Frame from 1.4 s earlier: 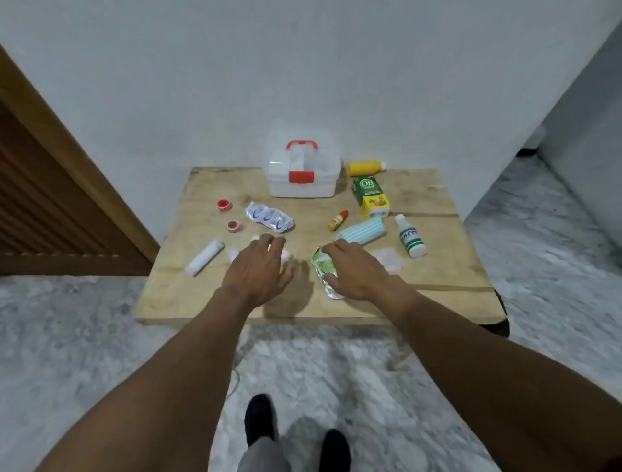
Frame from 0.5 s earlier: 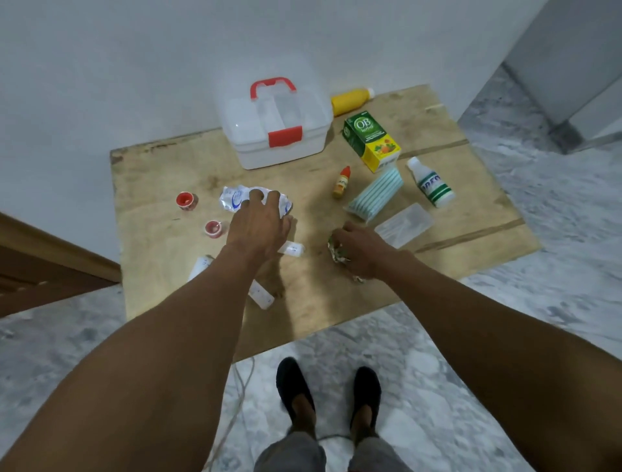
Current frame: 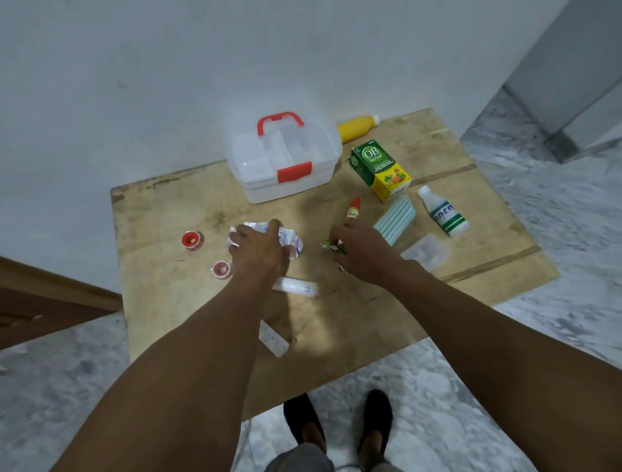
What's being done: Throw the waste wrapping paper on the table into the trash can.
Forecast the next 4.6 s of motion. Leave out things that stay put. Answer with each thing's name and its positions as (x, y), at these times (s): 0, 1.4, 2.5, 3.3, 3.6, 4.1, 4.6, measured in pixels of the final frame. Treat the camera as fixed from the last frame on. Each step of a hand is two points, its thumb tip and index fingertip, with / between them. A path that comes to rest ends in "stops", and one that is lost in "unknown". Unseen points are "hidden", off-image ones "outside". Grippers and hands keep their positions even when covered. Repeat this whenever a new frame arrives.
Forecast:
green and silver foil wrapper: (333, 248) outside (580, 206) (475, 238) (466, 229) hidden hidden
white and blue wrapper: (272, 235) (555, 187) (495, 245) (433, 275) (430, 260) stops
left hand: (288, 250)/(275, 229) outside (547, 214)/(540, 211) (458, 248)/(454, 242) (469, 249)/(459, 238) (524, 199)/(513, 179) outside
right hand: (335, 254)/(337, 242) outside (569, 211)/(565, 207) (473, 245)/(466, 237) (483, 248)/(475, 238) (546, 178)/(537, 167) outside

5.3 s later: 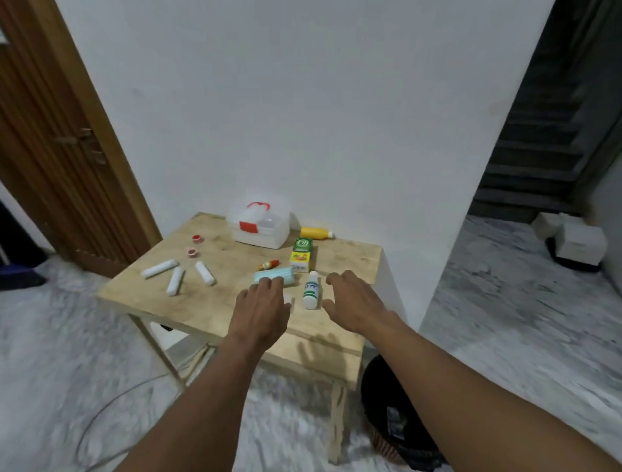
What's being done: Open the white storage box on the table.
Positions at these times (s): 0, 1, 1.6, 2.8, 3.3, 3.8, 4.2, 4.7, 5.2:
white storage box with clear lid and red handle: (259, 223) (259, 223) (263, 224) (261, 222) (257, 222) (246, 223) (240, 220) (247, 219) (251, 224)
left hand: (290, 303)/(280, 283) (211, 227)/(210, 216) (237, 220)/(242, 207) (235, 224)/(243, 209) (235, 217)/(235, 205) (225, 219)/(226, 205) (224, 222)/(226, 208) (224, 228)/(226, 214) (223, 233)/(225, 218)
right hand: (325, 299)/(329, 279) (238, 233)/(249, 227) (247, 229)/(245, 230) (249, 221)/(254, 218) (255, 224)/(258, 221) (241, 225)/(245, 222) (246, 203)/(246, 200) (257, 173)/(260, 173) (270, 177)/(269, 172)

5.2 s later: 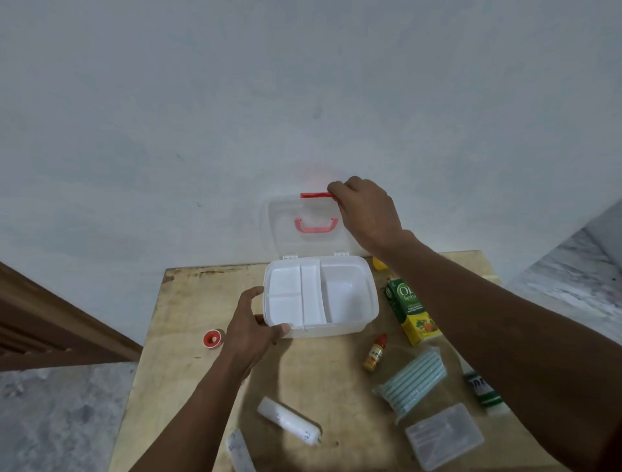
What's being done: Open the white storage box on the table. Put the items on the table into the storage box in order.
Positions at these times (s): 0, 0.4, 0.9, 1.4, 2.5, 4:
green and yellow medicine carton: (412, 311) (412, 311) (412, 311) (407, 307) (422, 273) (349, 274)
left hand: (287, 332)/(266, 293) (284, 332)/(267, 291) (311, 328)/(287, 278) (318, 332)/(284, 278) (320, 335)/(286, 280) (324, 325)/(290, 273)
right hand: (345, 202)/(336, 190) (331, 214)/(336, 188) (345, 242)/(359, 219) (396, 336)/(415, 315) (418, 301)/(442, 278) (363, 288)/(370, 253)

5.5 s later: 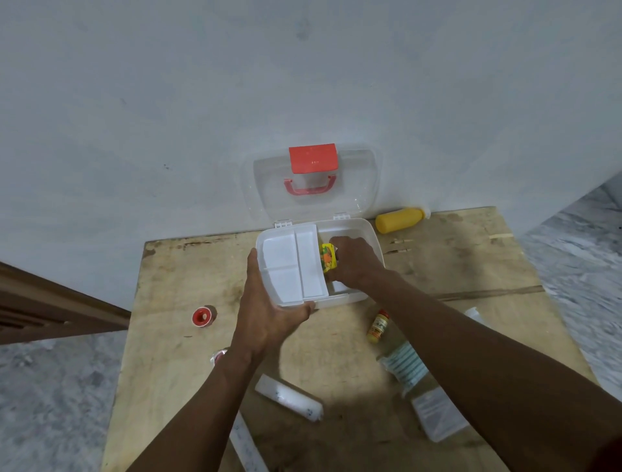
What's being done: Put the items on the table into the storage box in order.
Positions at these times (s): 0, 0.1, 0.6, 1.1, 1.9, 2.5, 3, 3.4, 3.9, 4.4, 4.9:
teal striped packet: (406, 364) (406, 364) (406, 364) (406, 364) (436, 329) (363, 267) (357, 275) (343, 281) (332, 283) (327, 282) (332, 288)
left hand: (324, 298)/(281, 246) (323, 299)/(281, 246) (320, 307)/(280, 249) (314, 307)/(273, 253) (317, 315)/(276, 254) (313, 311)/(277, 252) (315, 309)/(279, 249) stops
right hand: (318, 278)/(329, 258) (319, 275)/(330, 257) (343, 260)/(351, 240) (422, 346)/(446, 328) (440, 305)/(479, 298) (368, 255)/(384, 234) (375, 280)/(376, 257) (357, 278)/(351, 264) (329, 296)/(332, 279) (321, 293)/(331, 279) (347, 276)/(352, 266)

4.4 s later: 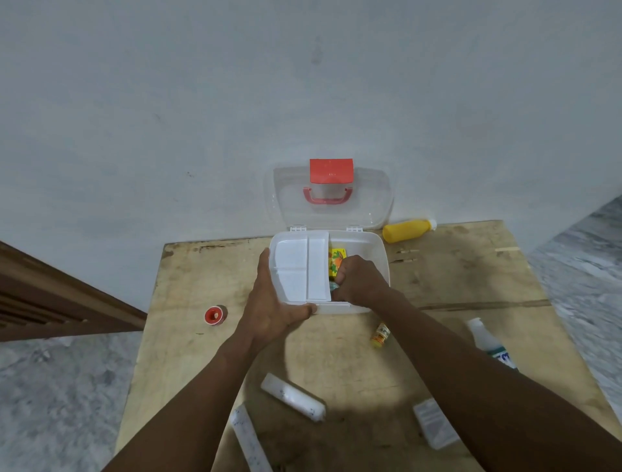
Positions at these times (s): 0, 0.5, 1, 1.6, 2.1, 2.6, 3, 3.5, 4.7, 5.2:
small clear plastic case: (436, 423) (436, 423) (436, 423) (430, 410) (432, 366) (383, 272) (353, 264) (342, 258) (335, 258) (336, 263)
left hand: (321, 306)/(288, 249) (321, 308)/(290, 252) (315, 307)/(282, 254) (313, 307)/(281, 255) (315, 314)/(283, 256) (328, 313)/(304, 255) (322, 314)/(290, 253) (330, 300)/(299, 250) (330, 306)/(294, 250) (316, 312)/(292, 253)
right hand: (327, 297)/(337, 285) (352, 281)/(358, 272) (426, 387)/(425, 359) (444, 438)/(452, 392) (430, 401)/(455, 351) (392, 295)/(407, 265) (362, 282)/(375, 248) (337, 273)/(349, 243) (340, 263)/(345, 254) (393, 262)/(397, 257)

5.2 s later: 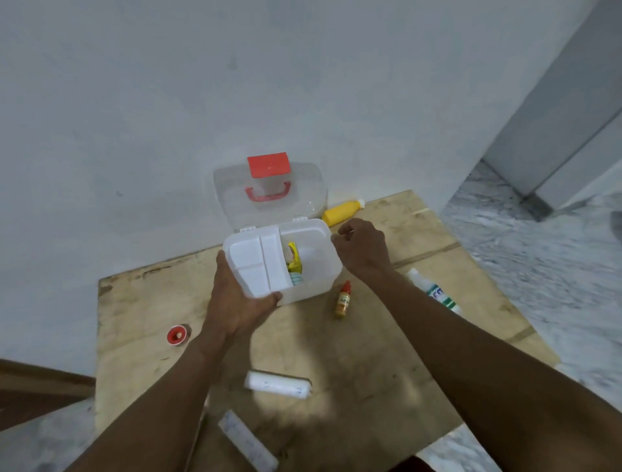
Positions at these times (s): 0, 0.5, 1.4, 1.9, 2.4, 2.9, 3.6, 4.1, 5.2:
yellow bottle with white cap: (342, 211) (339, 212) (358, 244) (356, 238) (315, 239) stops
white bottle with green label: (435, 292) hidden hidden hidden hidden hidden hidden hidden (393, 269)
left hand: (281, 295)/(246, 248) (298, 285)/(250, 243) (299, 291)/(253, 245) (286, 299)/(245, 255) (290, 294)/(249, 246) (294, 292)/(250, 248) (294, 295)/(252, 251) (285, 297)/(242, 257) (291, 299)/(247, 256)
right hand: (337, 235)/(340, 231) (349, 206)/(359, 209) (349, 232)/(368, 218) (349, 244)/(367, 209) (312, 246)/(320, 216) (318, 245)/(317, 224) (331, 245)/(331, 227) (403, 293)/(403, 272) (379, 262)/(388, 231)

